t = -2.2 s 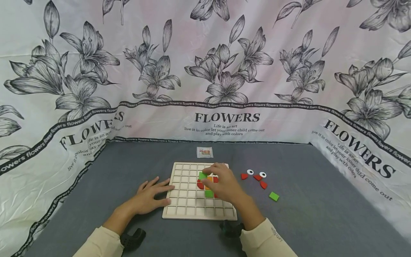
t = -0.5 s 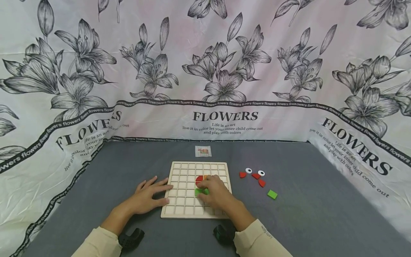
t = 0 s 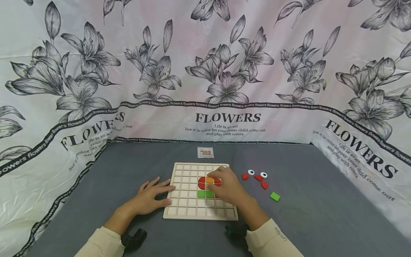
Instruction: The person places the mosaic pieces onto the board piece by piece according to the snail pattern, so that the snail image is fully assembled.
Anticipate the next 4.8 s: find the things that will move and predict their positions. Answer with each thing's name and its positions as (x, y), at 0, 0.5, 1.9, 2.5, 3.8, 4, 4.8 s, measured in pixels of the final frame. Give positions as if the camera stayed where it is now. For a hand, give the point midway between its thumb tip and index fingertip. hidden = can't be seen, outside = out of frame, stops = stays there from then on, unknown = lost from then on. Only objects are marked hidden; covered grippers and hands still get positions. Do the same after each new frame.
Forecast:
red quarter-circle tile: (265, 185) (265, 185) (265, 185) (264, 184) (231, 169) (221, 170) (193, 176)
right hand: (211, 181) (223, 172) (264, 177) (265, 185) (233, 170) (224, 171) (196, 178)

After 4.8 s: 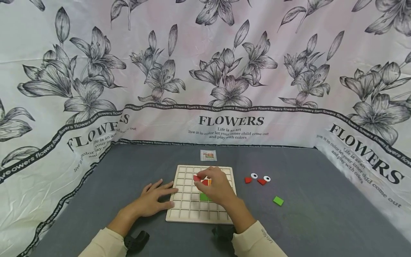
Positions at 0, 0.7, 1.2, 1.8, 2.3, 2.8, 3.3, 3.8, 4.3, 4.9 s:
red quarter-circle tile: (196, 178) (194, 192) (195, 194) stops
green square tile: (278, 201) (278, 201) (278, 201) (278, 201) (278, 201) (278, 201) (278, 200) (278, 199) (277, 198) (269, 192)
right hand: (199, 180) (197, 192) (197, 195) (200, 188) (200, 194) (223, 183) (270, 188) (276, 197) (275, 197) (270, 191)

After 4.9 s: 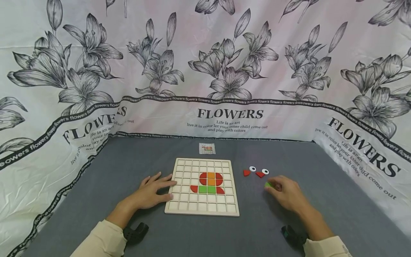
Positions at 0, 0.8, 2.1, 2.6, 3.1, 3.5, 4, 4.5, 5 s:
green square tile: (268, 186) (243, 172) (197, 172) (195, 177) (194, 181) stops
right hand: (268, 185) (244, 172) (199, 171) (196, 175) (195, 178) (196, 178) (198, 175) (223, 153) (256, 151)

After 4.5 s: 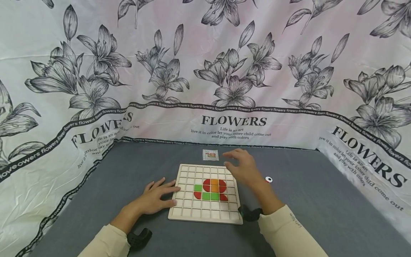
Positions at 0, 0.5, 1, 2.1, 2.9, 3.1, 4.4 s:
red quarter-circle tile: (264, 182) (264, 182) (264, 182) (263, 181) (259, 170) (254, 167) (205, 170)
right hand: (227, 159) (260, 158) (266, 167) (262, 182) (259, 171) (253, 167) (204, 170)

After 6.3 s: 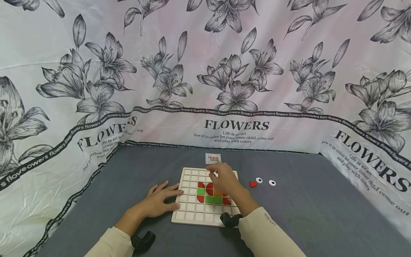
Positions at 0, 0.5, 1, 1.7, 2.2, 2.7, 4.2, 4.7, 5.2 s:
red quarter-circle tile: (253, 184) (253, 184) (253, 184) (249, 187) (248, 187) (247, 187) (215, 172) (198, 178) (194, 182)
right hand: (210, 171) (233, 162) (255, 171) (251, 184) (252, 187) (249, 185) (220, 174) (202, 178) (198, 182)

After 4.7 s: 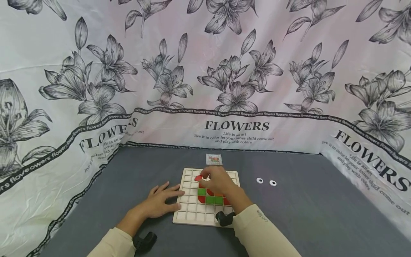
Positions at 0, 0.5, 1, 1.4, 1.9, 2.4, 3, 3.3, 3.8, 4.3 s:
right hand: (203, 178) (199, 182) (200, 182) (202, 182) (203, 182) (212, 175) (204, 182) (208, 175) (225, 162) (258, 160)

